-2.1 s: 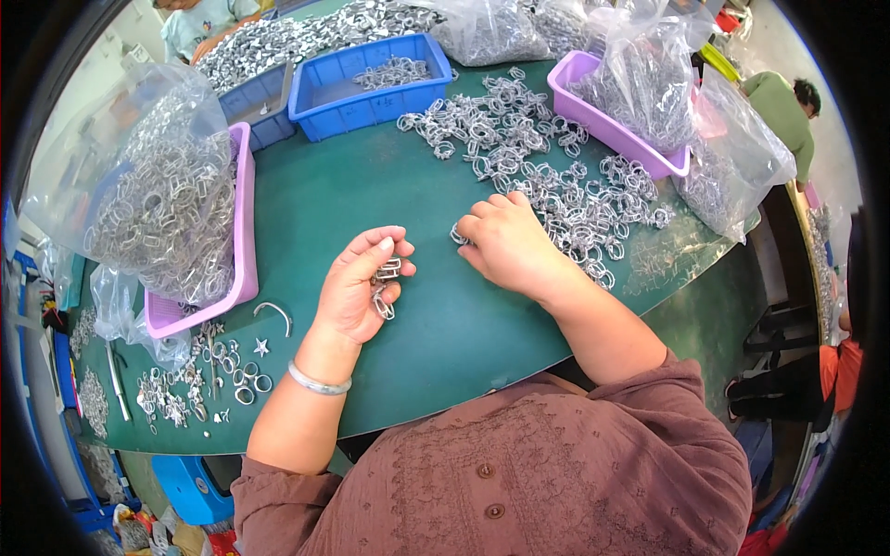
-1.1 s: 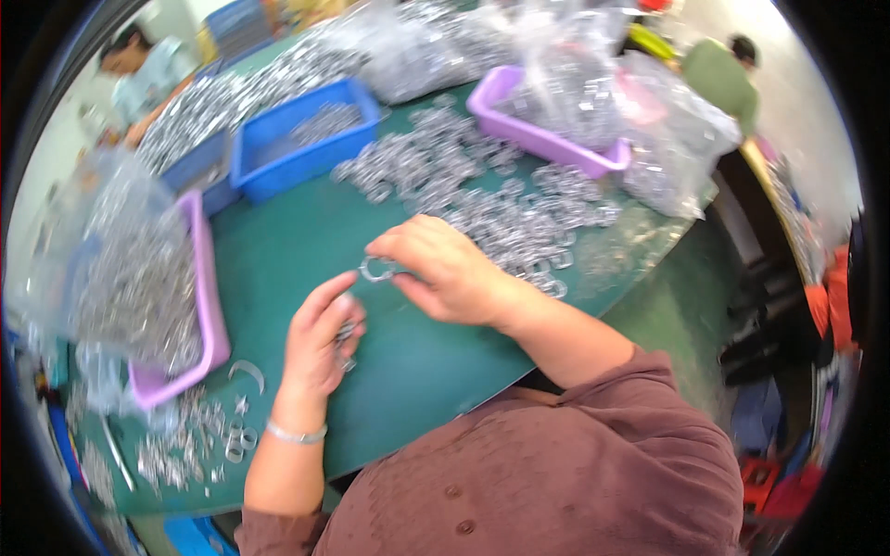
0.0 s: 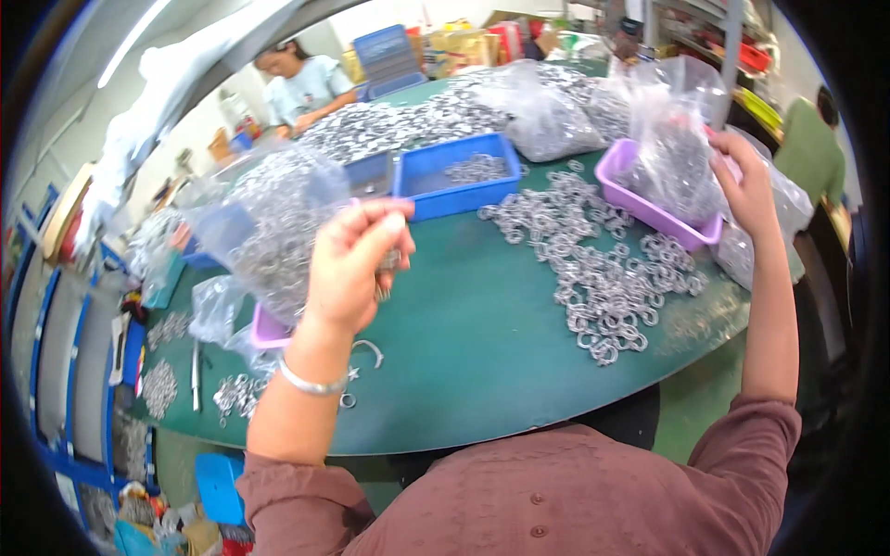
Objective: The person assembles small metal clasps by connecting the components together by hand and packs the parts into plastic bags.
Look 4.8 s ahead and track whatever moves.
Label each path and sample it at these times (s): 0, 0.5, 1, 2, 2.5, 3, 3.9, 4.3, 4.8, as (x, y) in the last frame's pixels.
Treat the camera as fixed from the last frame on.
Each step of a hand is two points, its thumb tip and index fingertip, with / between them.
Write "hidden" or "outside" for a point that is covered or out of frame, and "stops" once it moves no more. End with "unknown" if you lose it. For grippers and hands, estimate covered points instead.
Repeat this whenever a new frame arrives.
left hand: (397, 220)/(407, 209) (241, 156)/(237, 160) (442, 264)/(443, 247) (488, 323)/(488, 315) (487, 316)/(485, 286) (484, 322)/(479, 279) (483, 314)/(485, 304) stops
right hand: (718, 160)/(716, 144) (612, 224)/(608, 206) (560, 245)/(550, 242) (563, 276)/(554, 261) (500, 310)/(491, 286) (503, 314)/(491, 287) (504, 317)/(497, 294) (499, 313)/(496, 303) (499, 313)/(497, 307)

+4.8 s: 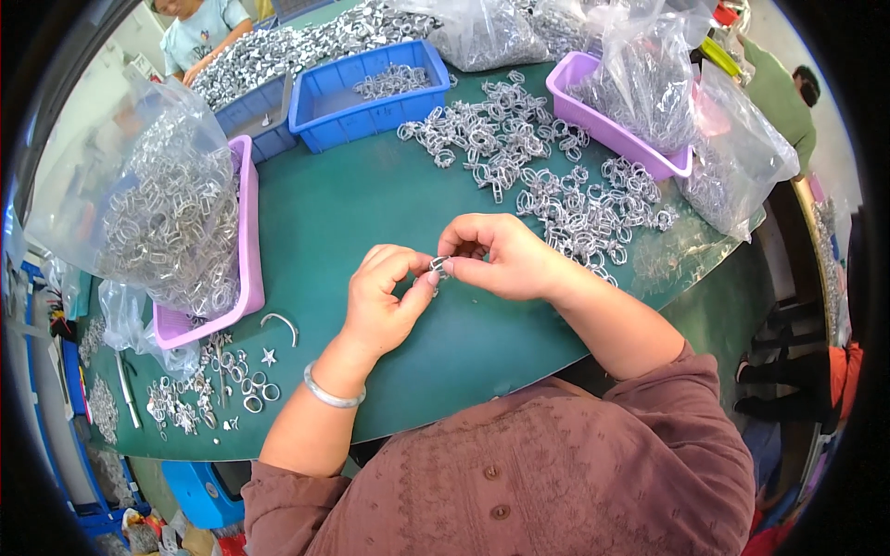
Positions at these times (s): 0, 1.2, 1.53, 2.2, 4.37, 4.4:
silver ring clasp: (439, 265) (433, 269) (446, 282) (440, 253) stops
left hand: (429, 274)/(429, 264) (426, 284)/(424, 257) (429, 288)/(444, 259) (435, 274)/(428, 244) (420, 267)/(426, 238) (420, 267)/(426, 238)
right hand: (451, 269)/(447, 260) (452, 281)/(441, 260) (450, 267)/(443, 258) (457, 247)/(452, 244) stops

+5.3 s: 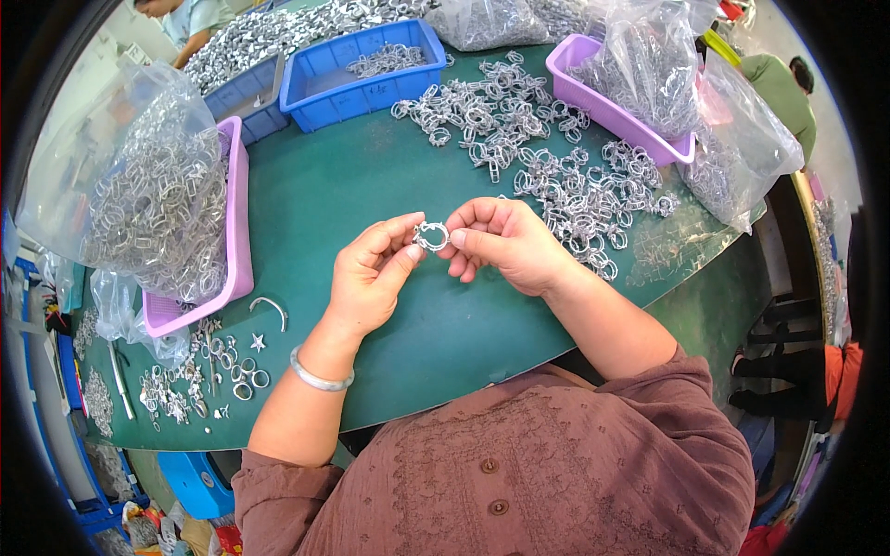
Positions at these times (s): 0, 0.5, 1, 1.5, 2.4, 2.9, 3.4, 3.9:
silver ring clasp: (431, 236) (431, 238) (432, 240) (416, 230) (399, 236) (395, 263) (403, 275) (399, 270)
left hand: (416, 252)/(421, 219) (415, 250)/(418, 212) (421, 259)/(413, 205) (400, 235)/(410, 203) (374, 222)/(411, 211) (382, 227)/(409, 226) (407, 234)/(424, 226) (403, 231)/(422, 228)
right hand: (454, 234)/(447, 235) (449, 250)/(448, 239) (453, 249)/(448, 218) (454, 248)/(444, 213) (509, 156)/(502, 140) (481, 159)/(481, 148) (430, 202)/(435, 201) (441, 215)/(428, 207)

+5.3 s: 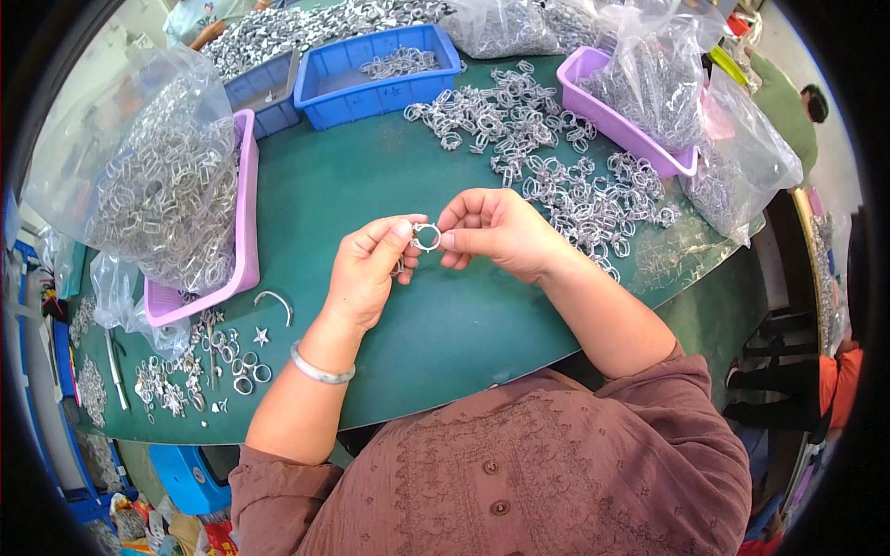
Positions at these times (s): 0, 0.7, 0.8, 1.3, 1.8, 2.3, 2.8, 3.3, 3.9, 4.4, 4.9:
silver ring clasp: (426, 238) (412, 40) hidden hidden hidden hidden hidden hidden hidden hidden hidden
silver ring clasp: hidden hidden hidden hidden (445, 148) (419, 221) (422, 235) (434, 254) (433, 228) (429, 232) (427, 232)
right hand: (444, 237)/(443, 231) (426, 53)/(434, 50) (436, 71)/(440, 66) (462, 145)/(456, 144) (455, 152)/(455, 149) (448, 226)/(439, 210) (450, 241)/(440, 230) (443, 240)/(438, 240) (449, 214)/(447, 214) (449, 223)/(449, 224) (448, 224)/(445, 226)

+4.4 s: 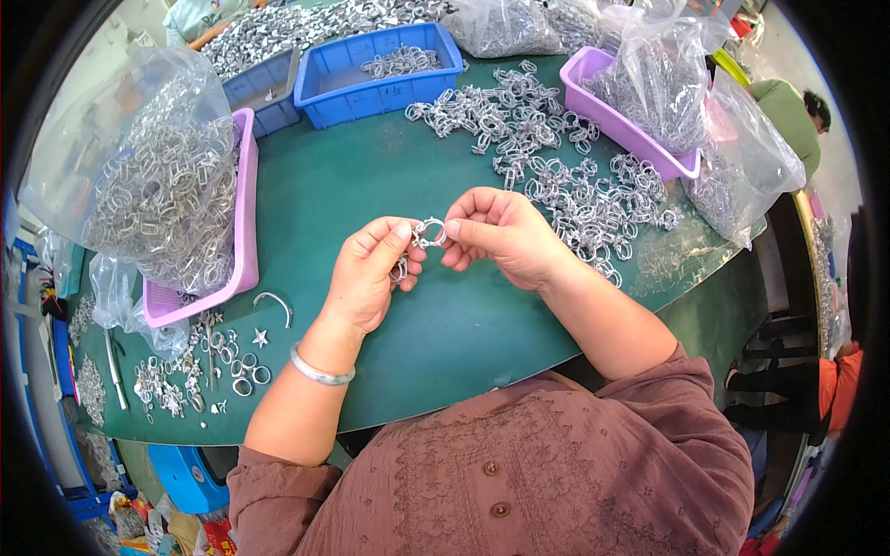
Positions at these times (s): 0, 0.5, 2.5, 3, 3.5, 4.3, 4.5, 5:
silver ring clasp: (399, 268) (398, 267) (405, 267) hidden hidden (388, 244) (407, 262) (409, 264)
silver ring clasp: (430, 232) (428, 233) (431, 226) (433, 226) (432, 225) (430, 223) (419, 224) (415, 250)
right hand: (450, 224)/(450, 225) (449, 225)/(446, 226) (452, 229)/(447, 211) (453, 224)/(447, 212) (450, 229)/(447, 212) (453, 235)/(440, 196) (474, 222)/(455, 195) (550, 263)/(536, 231)

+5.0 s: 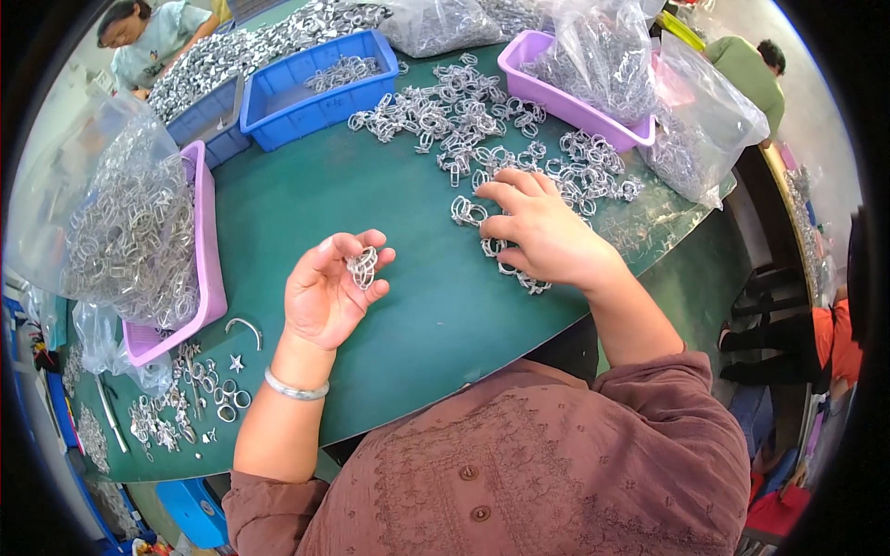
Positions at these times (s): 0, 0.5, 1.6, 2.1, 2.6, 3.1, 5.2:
silver ring clasp: (362, 275) (374, 304) (361, 292) (358, 290) (359, 291) (357, 289) (349, 288)
silver ring clasp: (366, 260) (379, 296) (366, 283) (363, 281) (364, 282) (361, 280) (360, 275)
silver ring clasp: (494, 246) (397, 257) (386, 243) (383, 239) (383, 240) (381, 240) (366, 242)
left hand: (328, 249)/(358, 230) (383, 260)/(403, 263) (360, 241)/(387, 246) (356, 238)/(384, 244) (357, 237)/(384, 246) (357, 236)/(381, 245) (349, 249)/(373, 217)
right hand: (507, 254)/(487, 224) (415, 270)/(361, 218) (400, 255)/(391, 228) (401, 253)/(389, 232) (399, 251)/(389, 232) (401, 248)/(387, 231) (450, 177)/(440, 160)

